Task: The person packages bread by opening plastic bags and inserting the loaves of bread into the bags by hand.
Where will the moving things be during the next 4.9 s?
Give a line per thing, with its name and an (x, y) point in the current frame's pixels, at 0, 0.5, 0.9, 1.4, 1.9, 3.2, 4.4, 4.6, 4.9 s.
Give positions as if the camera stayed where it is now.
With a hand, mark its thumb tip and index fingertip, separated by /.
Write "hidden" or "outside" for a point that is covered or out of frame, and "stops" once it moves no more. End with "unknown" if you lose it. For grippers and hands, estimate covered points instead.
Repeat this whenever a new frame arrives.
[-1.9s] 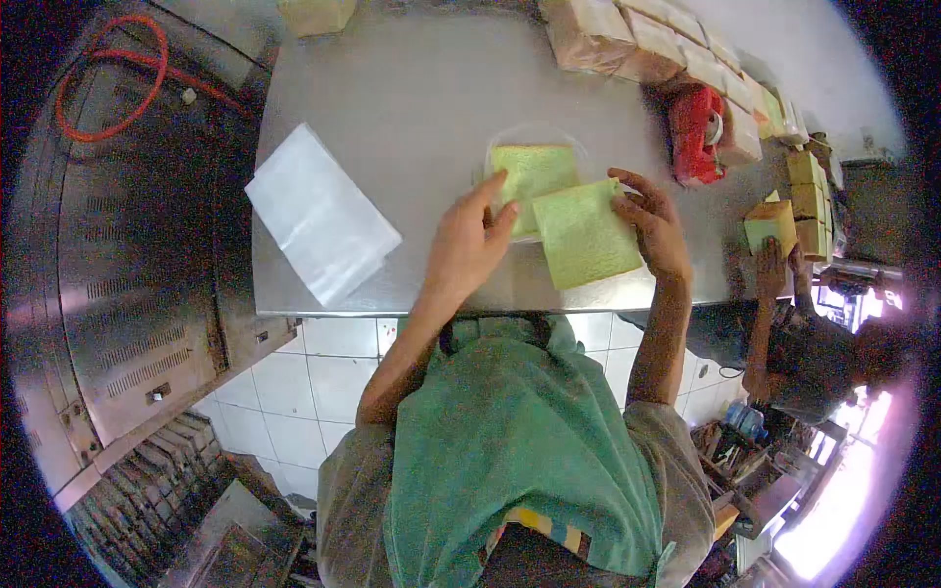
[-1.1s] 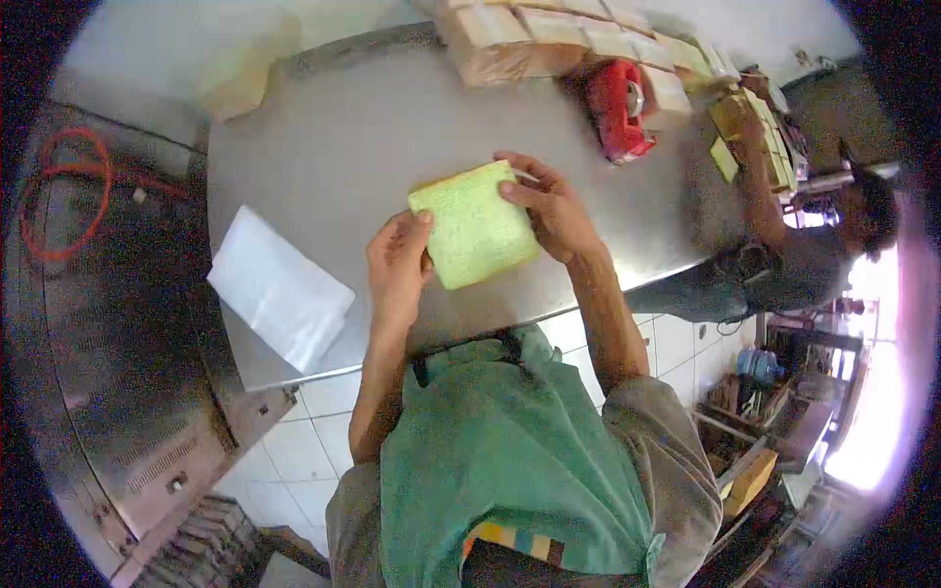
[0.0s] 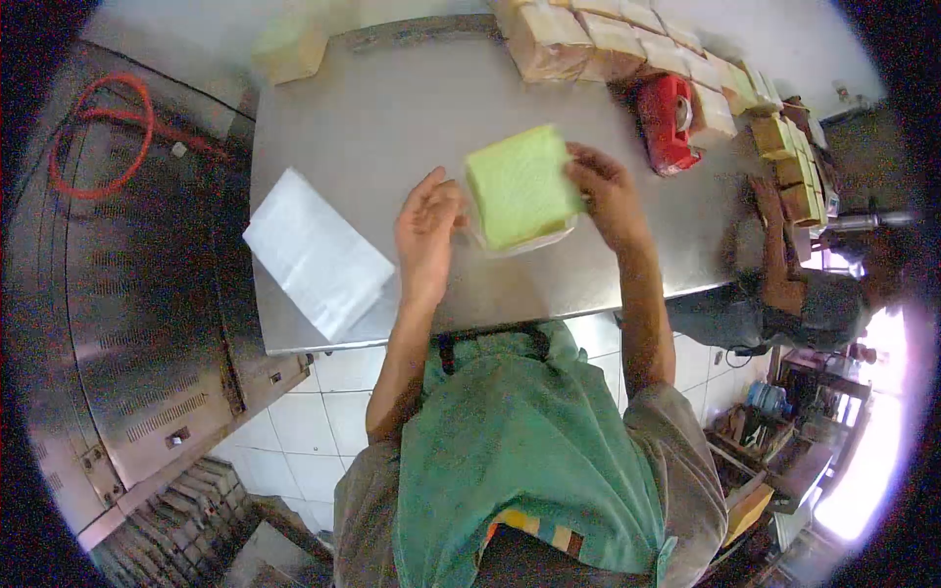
green bread slice: (523, 179) (536, 112) stops
sliced loaf in clear plastic bag: (526, 238) (514, 205) (521, 207) (516, 214) (517, 217) (498, 242) (503, 232) stops
left hand: (453, 195)/(441, 173) (474, 213)/(459, 216) (463, 198)/(455, 211) (452, 201)/(443, 215) (478, 269)/(461, 265) (464, 285)/(443, 242) (447, 282)/(436, 246) (445, 285)/(436, 247) (453, 279)/(446, 237)
right hand: (570, 165)/(564, 149) (564, 191)/(571, 187) (565, 191)/(572, 195) (565, 197)/(567, 191) (560, 256)/(558, 238) (518, 235)/(510, 200) (501, 269)/(471, 246) (488, 283)/(466, 266) (498, 283)/(490, 267)

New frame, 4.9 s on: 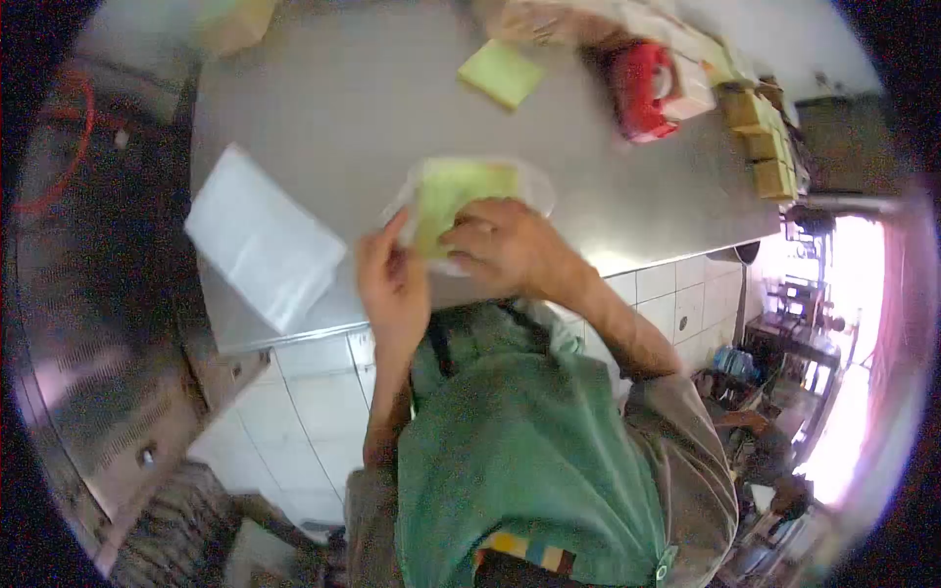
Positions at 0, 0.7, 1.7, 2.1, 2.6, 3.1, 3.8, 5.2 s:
sliced loaf in clear plastic bag: (465, 203) (468, 212) (468, 212) (468, 212) (468, 212) (468, 212) (459, 211) (481, 219)
green bread slice: hidden hidden (735, 56) (725, 54) (474, 222) (478, 206) (470, 207) (503, 219)
left hand: (414, 258)/(405, 211) (483, 206)/(471, 192) (663, 203)/(659, 187) (644, 174)/(620, 143) (442, 246)/(422, 227) (445, 228)/(425, 197) (444, 228)/(420, 207) (474, 265)/(463, 225)
right hand: (465, 262)/(456, 244) (740, 104)/(736, 104) (751, 49)/(754, 46) (786, 73)/(780, 52) (519, 170)/(509, 153) (514, 158)/(510, 143) (531, 244)/(525, 213) (536, 298)/(534, 285)

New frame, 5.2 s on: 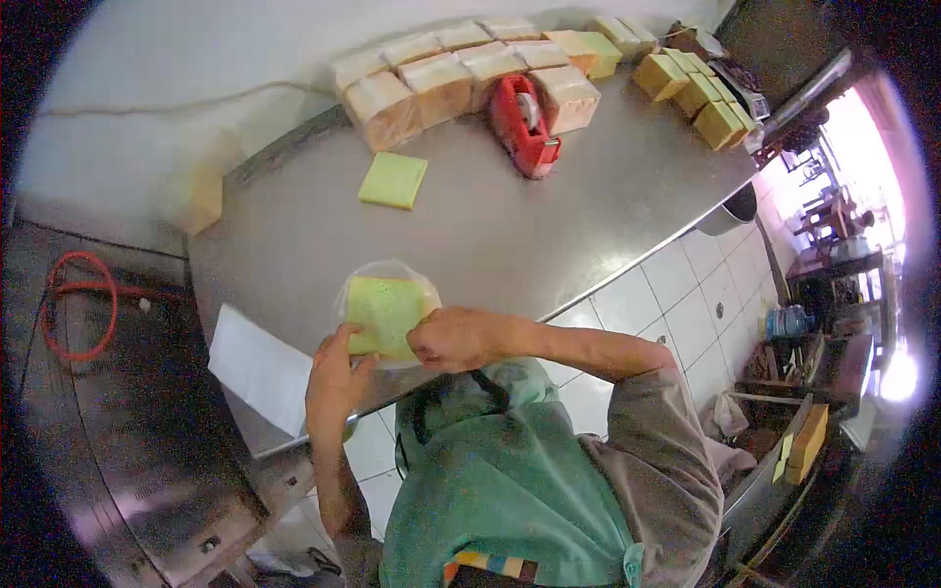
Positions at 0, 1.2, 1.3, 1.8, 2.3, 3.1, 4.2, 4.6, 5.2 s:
sliced loaf in clear plastic bag: (388, 316) (397, 326) (395, 327) (410, 336) (387, 318) (395, 323) (401, 314) (402, 311) (408, 296)
green bread slice: (384, 315) (383, 313) (390, 325) (405, 338) (378, 322) (379, 310) (390, 310) (400, 299) (415, 283)
left hand: (374, 355)/(358, 329) (368, 365)/(363, 361) (366, 360)/(359, 359) (351, 328)/(342, 325) (327, 300)/(323, 291) (350, 358)/(349, 359) (342, 313)/(333, 307) (374, 341)/(389, 326) (345, 319)/(371, 289)
right hand: (431, 367)/(432, 357) (444, 318)/(443, 314) (446, 328)/(446, 323) (414, 279)/(423, 266) (410, 265)/(407, 259) (423, 300)/(431, 290) (392, 364)/(399, 352) (365, 308)/(385, 305) (416, 414)/(399, 368)

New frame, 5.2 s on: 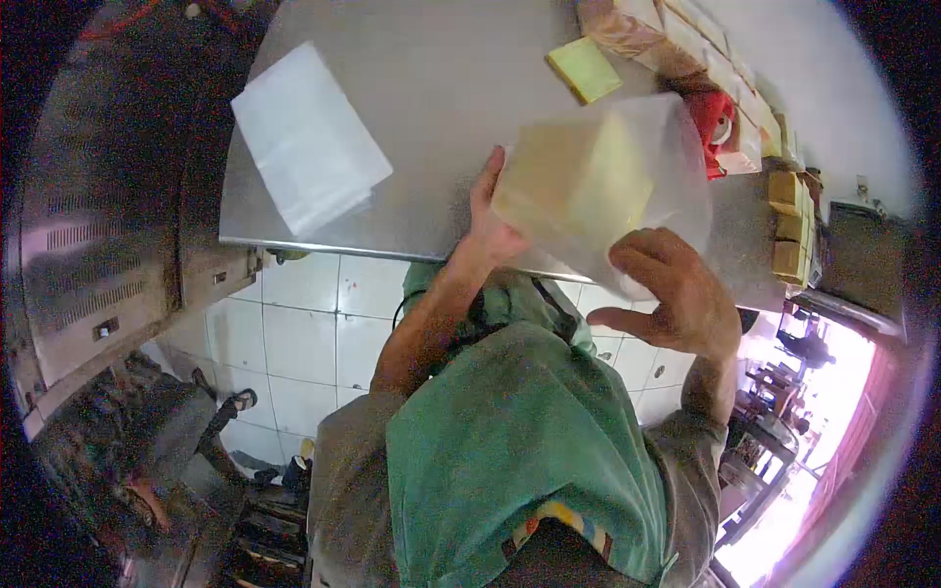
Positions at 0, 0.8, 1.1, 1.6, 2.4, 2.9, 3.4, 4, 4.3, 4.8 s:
green bread slice: (584, 69) (584, 69) (584, 69) (584, 69) (584, 69) (581, 73) (803, 150) (797, 132) (772, 117) (766, 118)
sliced loaf in clear plastic bag: (575, 184) (575, 172) (588, 155) (559, 149) (534, 144) stops
green bread slice: (610, 184) (607, 165) (605, 157) (566, 135) (549, 137) (550, 129) stops
left hand: (496, 152)/(552, 149) (508, 122)/(560, 117) (511, 121)/(555, 121) (495, 131)/(504, 127) (528, 109)/(519, 90) (416, 136)/(426, 114) (408, 151)/(383, 134) (447, 220)/(405, 210) (465, 205)/(428, 186) (495, 217)/(446, 203)
right hand: (596, 324)/(611, 265) (592, 221)/(579, 142) (598, 202)/(584, 124) (589, 173)/(582, 153) (598, 126)/(575, 118) (596, 79)/(600, 77) (815, 163)/(802, 154) (773, 118)/(771, 117) (778, 121)/(783, 137) (782, 129)/(776, 131)

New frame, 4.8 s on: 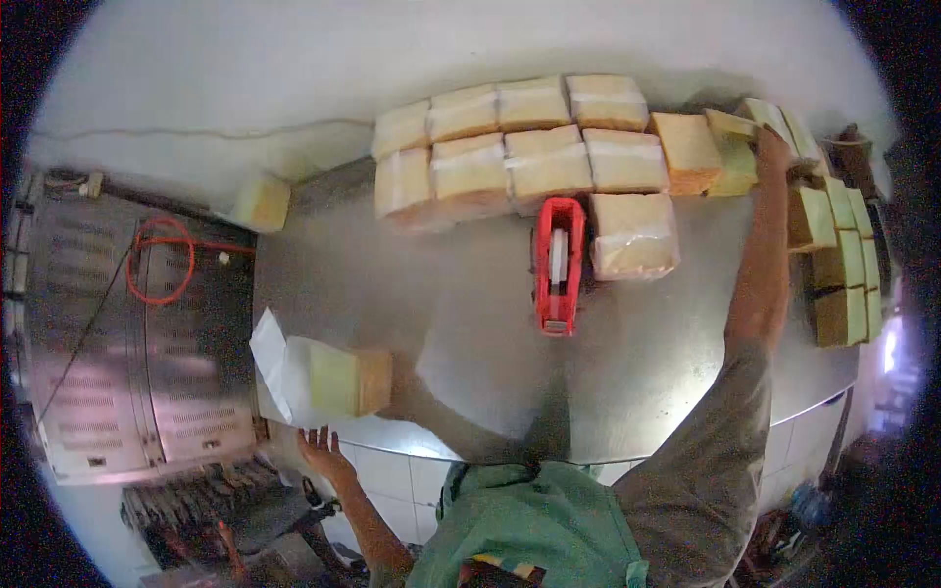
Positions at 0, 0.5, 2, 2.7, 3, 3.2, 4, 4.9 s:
sliced loaf in clear plastic bag: (344, 379) (344, 379) (318, 390) (314, 392) (279, 386) (282, 383) (285, 399) (314, 383)
green bread slice: (326, 378) (326, 378) (305, 406) (300, 394) (265, 388) (267, 386) (273, 401) (309, 387)
left hand: (298, 440)/(300, 427) (289, 430)/(294, 418) (261, 370)/(261, 354) (264, 354)/(255, 338) (252, 349)/(248, 334) (251, 360)/(247, 344) (262, 389)/(263, 384) (295, 416)/(307, 390)
right hand: (758, 122)/(757, 129) (763, 143)/(770, 135) (294, 389)/(301, 381) (297, 362)/(309, 352) (254, 379)/(268, 367) (276, 381)/(281, 365) (286, 405)/(288, 398) (325, 359)/(329, 351)

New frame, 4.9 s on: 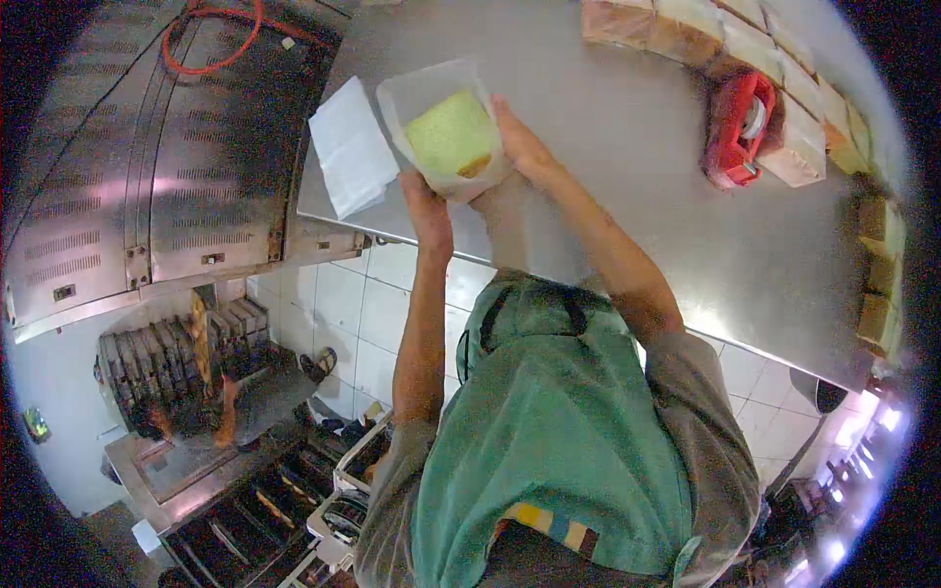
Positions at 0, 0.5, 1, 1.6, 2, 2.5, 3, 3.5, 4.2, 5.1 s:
sliced loaf in clear plastic bag: (448, 135) (448, 140) (445, 145) (462, 149) (476, 57) outside stops
green bread slice: (448, 134) (448, 140) (447, 147) (458, 150) (473, 54) outside stops
empty clear plastic bag: hidden hidden hidden hidden hidden (335, 136) (337, 142) (318, 132) (426, 134) (458, 134)
left hand: (401, 176)/(422, 150) (371, 141)/(402, 115) (384, 135)/(399, 116) (433, 189)/(423, 171) (429, 111)/(413, 92) (335, 183)/(330, 176) (347, 191)/(326, 180) (330, 146)/(323, 137) (408, 129)/(419, 137) (433, 133)/(436, 111)
right hand: (492, 102)/(475, 108) (509, 154)/(505, 131) (501, 170)/(496, 149) (499, 210)/(514, 169) (474, 105)/(488, 88) (431, 22)/(442, 10) (356, 135)/(353, 123) (346, 123)/(344, 118) (461, 165)/(465, 167) (492, 158)/(512, 165)

